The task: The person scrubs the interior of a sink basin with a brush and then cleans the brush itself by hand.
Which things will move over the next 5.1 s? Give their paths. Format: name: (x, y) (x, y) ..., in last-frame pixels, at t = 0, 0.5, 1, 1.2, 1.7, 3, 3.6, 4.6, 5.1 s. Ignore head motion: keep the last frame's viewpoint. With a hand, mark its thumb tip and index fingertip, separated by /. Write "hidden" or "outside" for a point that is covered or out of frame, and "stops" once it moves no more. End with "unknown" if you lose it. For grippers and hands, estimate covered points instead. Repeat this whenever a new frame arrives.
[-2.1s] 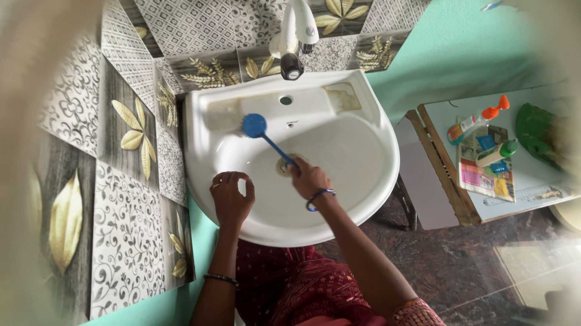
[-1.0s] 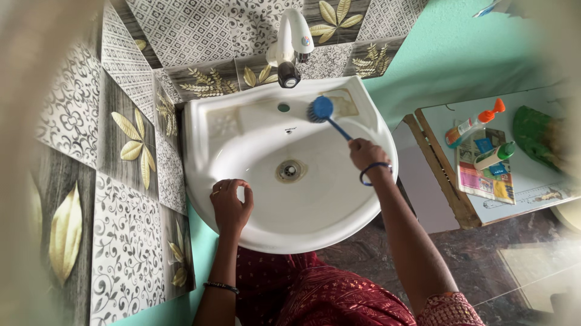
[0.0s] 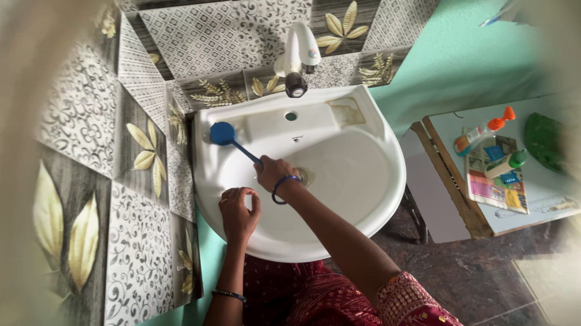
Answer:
blue long-handled scrub brush: (238, 146) (252, 128) (269, 140) (253, 143) (268, 149) (248, 187) (250, 192) (251, 196) (258, 202)
left hand: (255, 196)/(252, 195) (254, 196)/(252, 195) (255, 196)/(252, 195) (255, 196)/(252, 195) (255, 196)/(251, 196) (254, 197)/(252, 202) (259, 195)/(252, 213) stops
right hand: (256, 165)/(263, 167) (269, 148)/(274, 151) (286, 161)/(293, 164) (271, 168)/(280, 169) (288, 173)/(293, 176) (271, 208)/(277, 219) (272, 213)/(279, 227) (273, 216)/(284, 234) (278, 221)/(290, 238)

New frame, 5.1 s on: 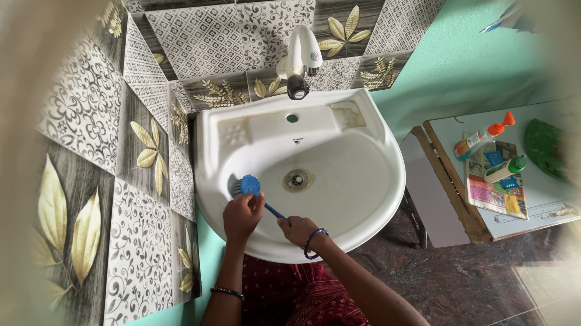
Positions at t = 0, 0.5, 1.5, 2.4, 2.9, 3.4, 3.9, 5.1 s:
blue long-handled scrub brush: (260, 199) (264, 208) (276, 209) (279, 198) (281, 199) (292, 196) (277, 204) (298, 194)
right hand: (279, 218)/(290, 236) (283, 222)/(301, 240) (292, 221)/(304, 227) (292, 212)/(297, 216) (293, 215)/(297, 215) (308, 206)/(306, 200) (286, 220)/(287, 219) (292, 219)/(293, 221)

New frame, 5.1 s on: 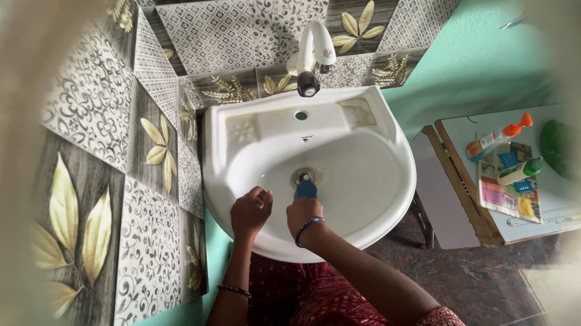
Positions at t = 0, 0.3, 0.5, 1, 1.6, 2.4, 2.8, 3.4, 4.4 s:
blue long-handled scrub brush: (306, 195) (311, 189) (314, 185) (318, 185) (290, 185) (278, 200) (276, 198) (276, 196) (285, 197)
left hand: (270, 193)/(266, 200) (271, 192)/(267, 200) (270, 192)/(267, 198) (270, 192)/(266, 199) (274, 198)/(270, 203) (277, 212)/(281, 199) (271, 210)/(273, 206) (273, 214)/(272, 209) (280, 208)/(274, 204)
right hand: (299, 219)/(301, 221) (302, 211)/(303, 213) (303, 206)/(304, 209) (308, 205)/(310, 206) (290, 204)/(290, 203) (284, 231)/(286, 225) (286, 226)/(285, 219) (285, 226)/(285, 219) (291, 225)/(289, 220)

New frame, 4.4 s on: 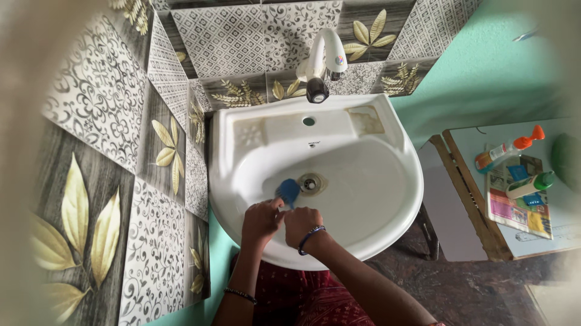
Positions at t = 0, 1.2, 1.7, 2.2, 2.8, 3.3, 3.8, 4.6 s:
blue long-handled scrub brush: (290, 201) (304, 194) (315, 194) (333, 183) (315, 191) (320, 190) (326, 186) (296, 210)
right hand: (296, 230)/(294, 224) (306, 222)/(305, 215) (320, 222)/(318, 213) (348, 204)/(348, 194) (339, 203)/(335, 199) (334, 206)/(334, 202) (347, 203)/(345, 194) (323, 234)/(320, 226)

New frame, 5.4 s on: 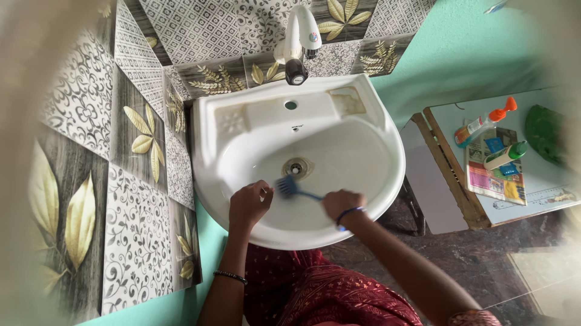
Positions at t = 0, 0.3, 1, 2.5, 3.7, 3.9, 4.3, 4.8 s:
blue long-handled scrub brush: (300, 192) (329, 184) (328, 188) (306, 182) (281, 195) (283, 190) stops
right hand: (325, 204)/(337, 210) (342, 193)/(349, 199) (343, 196)/(347, 202) (323, 200)/(320, 189) (279, 209)/(281, 202) (280, 210)/(283, 202) (281, 214)/(283, 205) (283, 215)/(285, 205)

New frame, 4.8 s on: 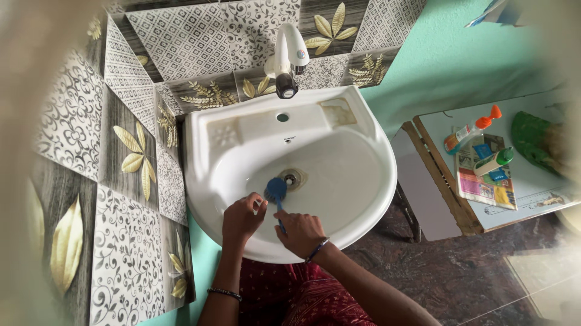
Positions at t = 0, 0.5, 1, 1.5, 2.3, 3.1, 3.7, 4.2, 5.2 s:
blue long-handled scrub brush: (279, 203) (280, 204) (274, 205) (268, 207) (268, 196) (274, 193) (277, 184) (270, 189) (289, 168)
right hand: (277, 227)/(279, 216) (277, 231)/(279, 218) (286, 227)/(283, 217) (281, 230)/(280, 218) (273, 215)/(274, 204) (289, 222)/(285, 209) (292, 204)/(300, 203) (281, 215)/(296, 208) (310, 174)/(313, 172)

